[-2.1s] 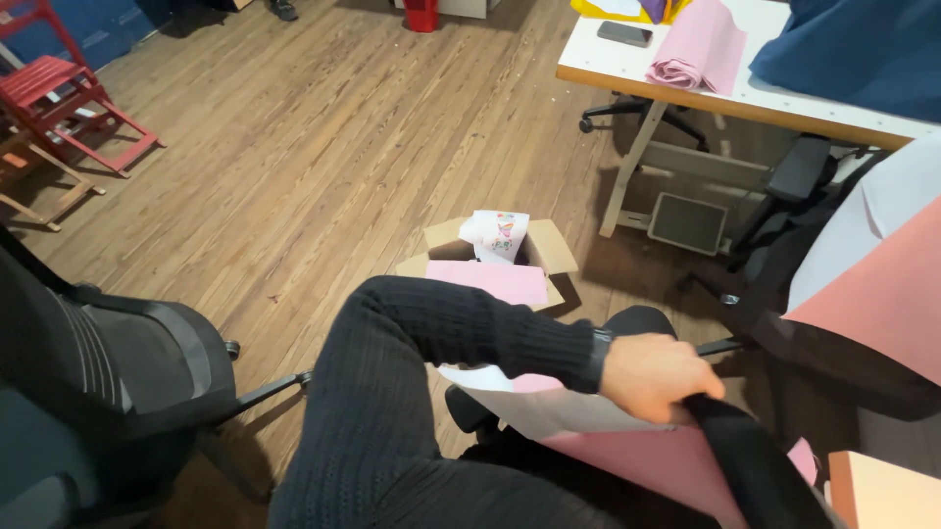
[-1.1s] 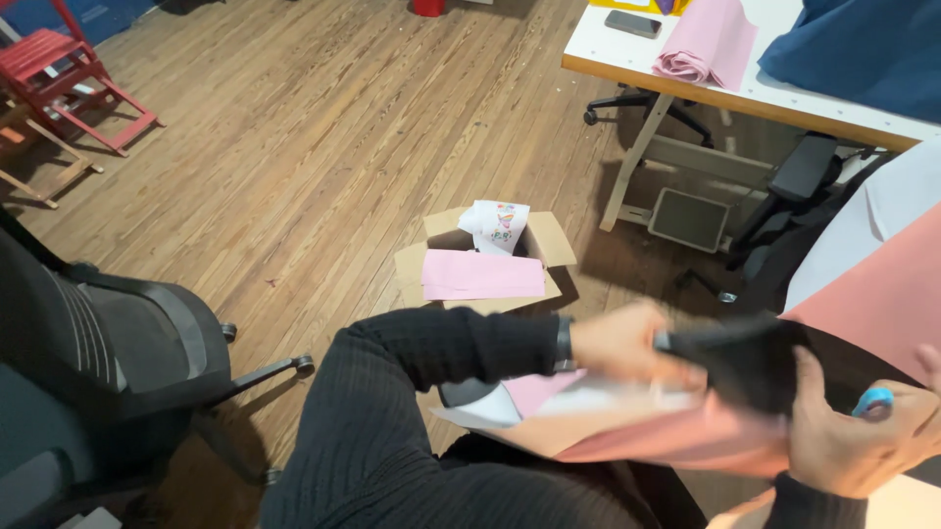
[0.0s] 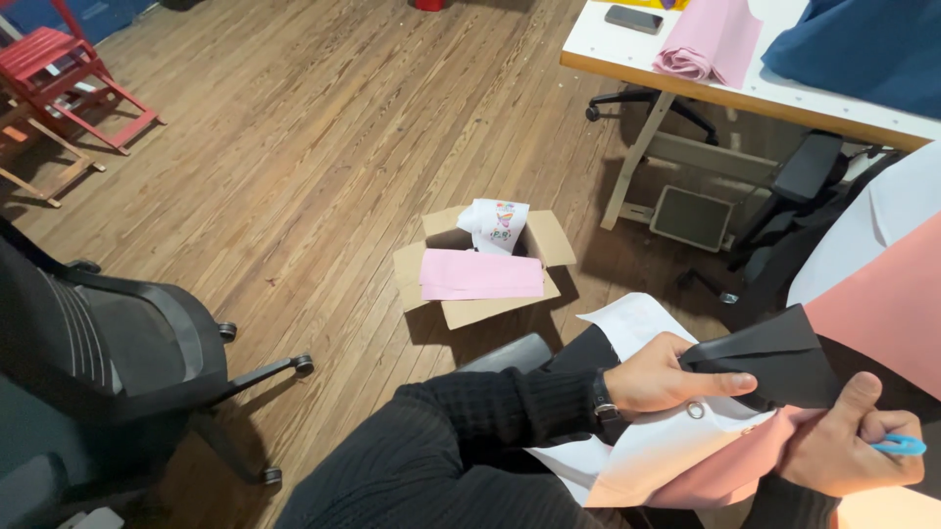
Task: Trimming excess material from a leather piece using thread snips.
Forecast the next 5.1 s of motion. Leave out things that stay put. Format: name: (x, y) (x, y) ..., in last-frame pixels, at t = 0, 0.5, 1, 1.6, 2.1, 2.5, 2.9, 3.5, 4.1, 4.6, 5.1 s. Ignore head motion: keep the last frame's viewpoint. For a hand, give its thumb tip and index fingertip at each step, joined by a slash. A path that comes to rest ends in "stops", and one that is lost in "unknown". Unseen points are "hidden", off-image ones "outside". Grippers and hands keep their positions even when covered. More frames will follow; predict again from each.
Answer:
black, white and pink leather piece: (743, 408) (751, 407) (824, 398) (810, 424) (842, 403) (768, 438) (757, 454) (787, 440) (770, 462) (774, 463) (759, 476)
blue thread snips: (897, 445) (913, 447) hidden hidden hidden (913, 479) (906, 480) (920, 528) (918, 503) (916, 487) (912, 467)
left hand: (743, 387)/(747, 391) (741, 398)/(755, 387) (824, 414)/(805, 413) (807, 428)/(837, 412) (844, 437)/(856, 412) (768, 426)/(785, 409) (761, 410)/(782, 410) (753, 457)/(767, 440) (763, 453)/(782, 434) (766, 437)/(784, 425) (745, 415)/(747, 440)
right hand: (868, 377)/(852, 435) (887, 386)/(871, 429) (905, 407)/(892, 427) (870, 443)/(864, 458) (842, 365)/(839, 395) (849, 383)/(852, 394) (885, 458)/(872, 458) outside/(921, 467) (910, 451)/(894, 465) (938, 470)/(903, 469) (889, 458)/(844, 443)

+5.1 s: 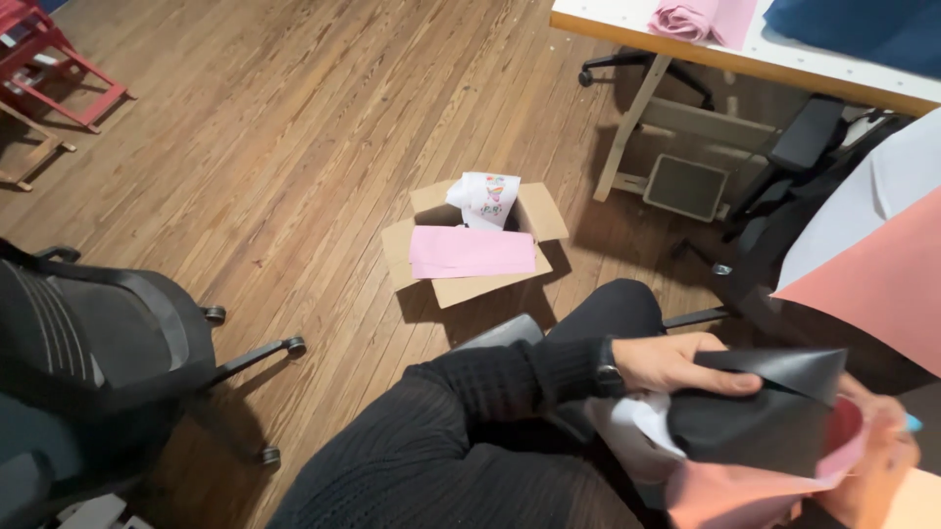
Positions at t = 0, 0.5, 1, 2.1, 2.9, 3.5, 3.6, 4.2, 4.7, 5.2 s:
black, white and pink leather piece: (757, 438) (710, 381) (739, 361) (823, 413) (831, 434) (780, 431) (779, 431) (781, 435) (787, 431) (795, 432)
blue thread snips: (910, 423) outside outside outside outside (850, 506) (848, 502) (848, 511) (849, 522) (842, 515)
left hand: (746, 380)/(747, 404) (663, 263)/(655, 283) (676, 275)/(685, 275) outside (922, 432)/(915, 424) (855, 385)/(830, 389) (860, 384)/(833, 389) (867, 389)/(842, 393) (871, 386)/(846, 391) (887, 388)/(863, 392)
right hand: (887, 415)/(842, 402) outside/(930, 452) outside outside outside outside/(837, 500) outside/(836, 497) outside/(831, 506) outside/(832, 516) outside/(831, 506)

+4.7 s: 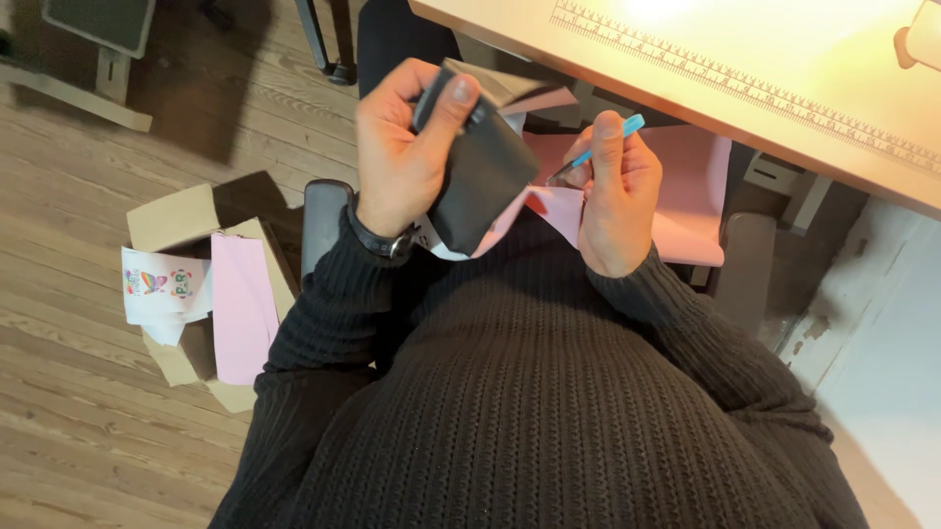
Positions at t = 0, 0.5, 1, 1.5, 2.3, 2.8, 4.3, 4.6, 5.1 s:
black, white and pink leather piece: (503, 184) (505, 181) (513, 181) (512, 185) (509, 190) (507, 194) (415, 303) (423, 279) (431, 260)
blue thread snips: (591, 151) (586, 161) (600, 163) (597, 177) (592, 180) (590, 182) (399, 215) (401, 194) (410, 156)
left hand: (464, 95)/(466, 110) (468, 83)/(469, 95) (482, 82)/(483, 93) (495, 89)/(492, 98) (492, 94)/(490, 101) (489, 98)/(487, 106) (403, 290)/(392, 272) (396, 257)/(379, 236) (414, 233)/(392, 215)
right hand: (613, 124)/(583, 159) (608, 142)/(576, 160) (619, 145)/(591, 160) (616, 169)/(582, 168) (614, 172)/(580, 173) (603, 173)/(573, 177) (393, 200)/(384, 213) (397, 168)/(386, 190) (414, 110)/(394, 144)

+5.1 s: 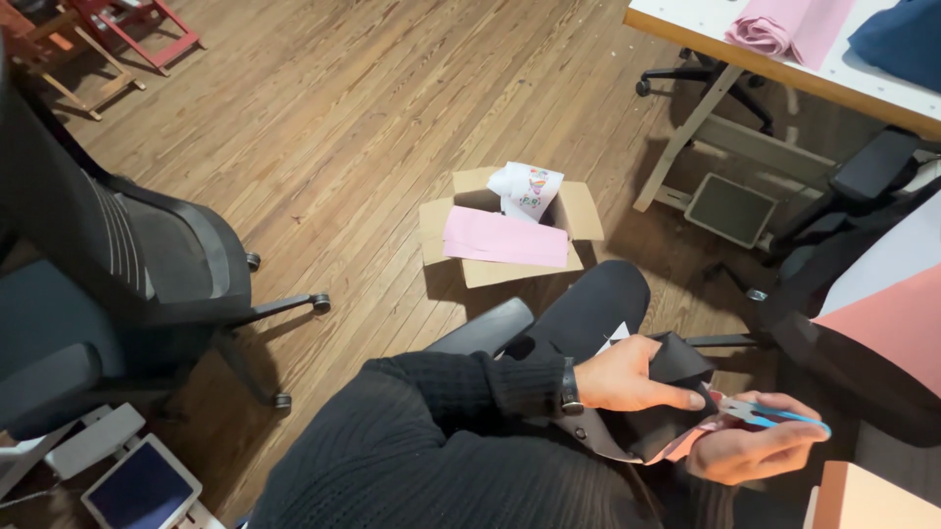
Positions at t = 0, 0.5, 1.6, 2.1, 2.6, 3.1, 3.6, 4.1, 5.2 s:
black, white and pink leather piece: (654, 423) (659, 419) (655, 433) (646, 437) (641, 429) (625, 425) (653, 393) (667, 383) (662, 382)
blue thread snips: (765, 416) (765, 418) (772, 437) (766, 422) (735, 416) (720, 410) (713, 366) (737, 360) (716, 374)
left hand: (694, 412)/(698, 391) (694, 392)/(704, 374) (687, 391)/(726, 325) (675, 435)/(695, 430) (664, 431)/(664, 416) (648, 428)/(655, 399) (645, 403)/(647, 396) (653, 390)/(653, 386) (658, 407)/(653, 385)
right hand: (825, 427)/(769, 402) (827, 412)/(762, 409) (835, 434)/(772, 428) (823, 418)/(766, 409) (781, 402)/(737, 399) (722, 390)/(698, 399) (718, 369)/(694, 377) (732, 351)/(708, 358) (695, 363)/(692, 376)

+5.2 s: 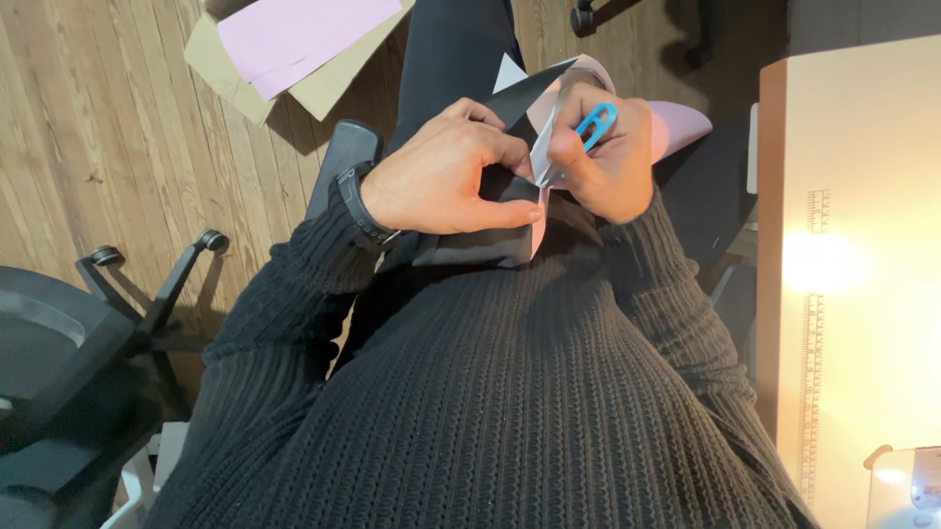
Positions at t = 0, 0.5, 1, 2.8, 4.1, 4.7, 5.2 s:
black, white and pink leather piece: (526, 184) (530, 181) (532, 183) (575, 77) (614, 66) (580, 37) (582, 48)
blue thread snips: (584, 138) (595, 140) (590, 147) (684, 89) hidden hidden hidden
left hand: (530, 221)/(521, 190) (528, 216)/(521, 189) (514, 204)/(523, 177) outside (592, 168)/(625, 171) (591, 146)/(640, 122) (584, 148)/(637, 110)
right hand: (547, 146)/(564, 150) (546, 144)/(578, 148) (538, 161)/(570, 156) (697, 41)/(688, 37) unknown

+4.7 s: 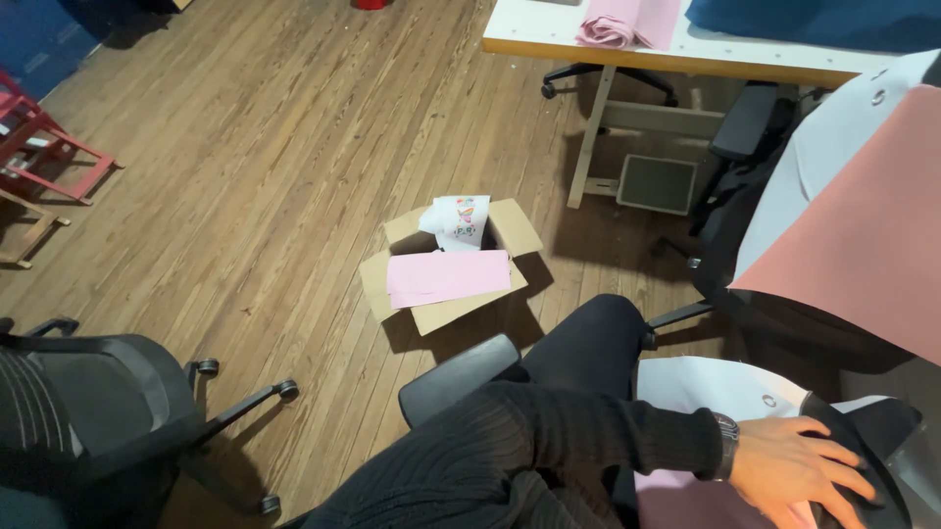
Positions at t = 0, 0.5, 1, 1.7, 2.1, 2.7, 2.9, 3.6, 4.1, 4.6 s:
black, white and pink leather piece: (779, 426) (796, 449) (802, 459) (850, 449) (847, 451) (850, 460) stops
blue thread snips: hidden hidden hidden outside (914, 507) (898, 500) (894, 496) (902, 500) (903, 510) (899, 494)
left hand: outside outside outside (865, 500)/(926, 462) (855, 491)/(923, 455) (854, 498)/(939, 468) (855, 499)/(935, 465) (861, 502)/(936, 465) (858, 502)/outside (866, 513)/outside

